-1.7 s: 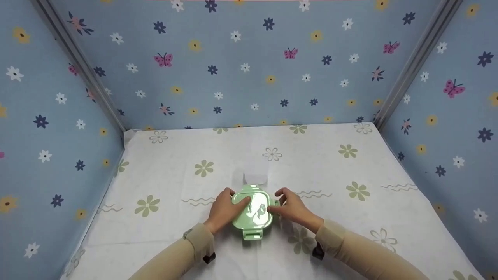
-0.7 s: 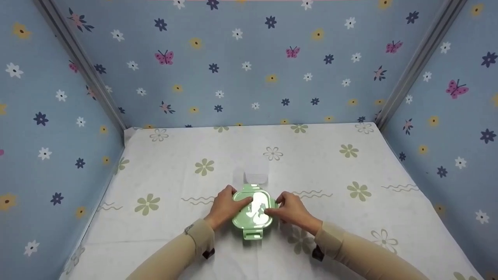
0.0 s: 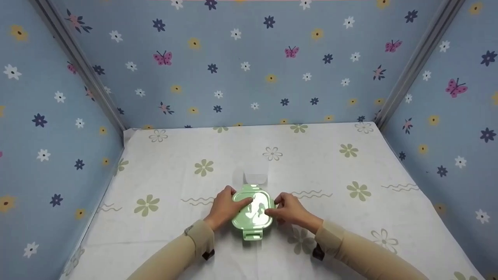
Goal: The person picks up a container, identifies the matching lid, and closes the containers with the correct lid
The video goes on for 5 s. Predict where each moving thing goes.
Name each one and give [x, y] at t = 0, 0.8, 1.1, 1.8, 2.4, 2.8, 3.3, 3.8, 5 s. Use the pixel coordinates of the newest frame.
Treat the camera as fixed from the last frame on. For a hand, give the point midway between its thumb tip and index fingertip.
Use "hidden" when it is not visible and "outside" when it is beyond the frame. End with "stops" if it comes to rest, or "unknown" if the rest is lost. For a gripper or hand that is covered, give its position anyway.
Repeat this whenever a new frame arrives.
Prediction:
left hand: [239, 194] [239, 194] [239, 194] [239, 194] [238, 194] [238, 192] [237, 191] [236, 192] [224, 206]
right hand: [264, 205] [264, 205] [264, 205] [263, 206] [260, 199] [256, 194] stops

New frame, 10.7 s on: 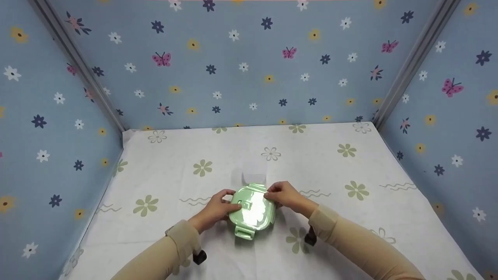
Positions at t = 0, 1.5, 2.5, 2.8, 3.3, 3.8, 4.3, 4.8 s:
food container with green clip-on lid: [251, 211] [260, 211] [260, 211] [259, 210] [260, 210] [260, 210] [261, 208] [268, 207]
left hand: [235, 197] [248, 190] [240, 192] [236, 196] [236, 202] [236, 202] [238, 195] [247, 190]
right hand: [260, 192] [275, 208] [272, 198] [270, 191] [264, 192] [264, 193] [268, 193] [278, 194]

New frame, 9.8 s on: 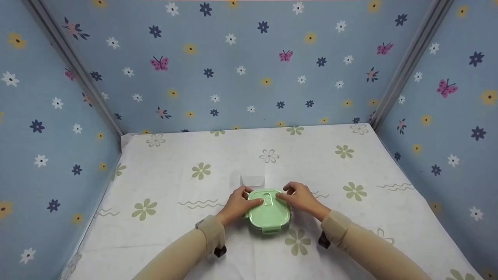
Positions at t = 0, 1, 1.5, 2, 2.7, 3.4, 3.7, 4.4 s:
left hand: [253, 193] [241, 200] [242, 205] [243, 207] stops

